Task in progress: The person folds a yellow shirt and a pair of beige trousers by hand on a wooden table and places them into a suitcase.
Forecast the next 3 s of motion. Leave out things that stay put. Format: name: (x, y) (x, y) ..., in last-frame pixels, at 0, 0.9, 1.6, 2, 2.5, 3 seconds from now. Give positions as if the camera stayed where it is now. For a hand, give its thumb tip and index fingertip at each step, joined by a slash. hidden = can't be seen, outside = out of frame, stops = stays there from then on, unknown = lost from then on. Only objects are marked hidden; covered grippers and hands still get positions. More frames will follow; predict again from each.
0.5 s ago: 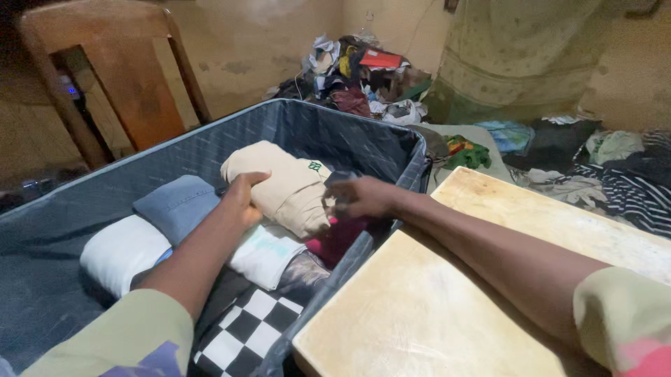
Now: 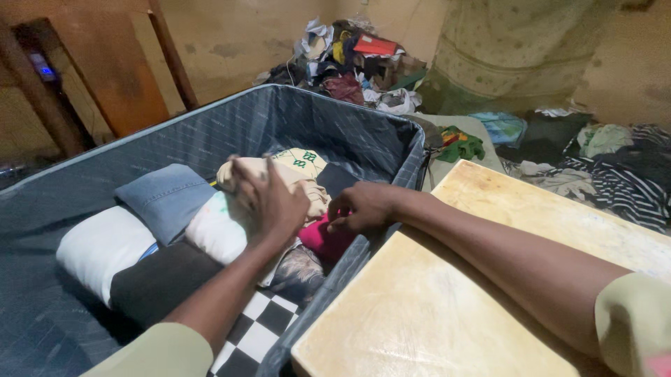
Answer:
left hand: (302, 183)/(264, 155) (477, 217)/(467, 161) unknown
right hand: (334, 231)/(333, 222) (512, 225)/(497, 218) unknown

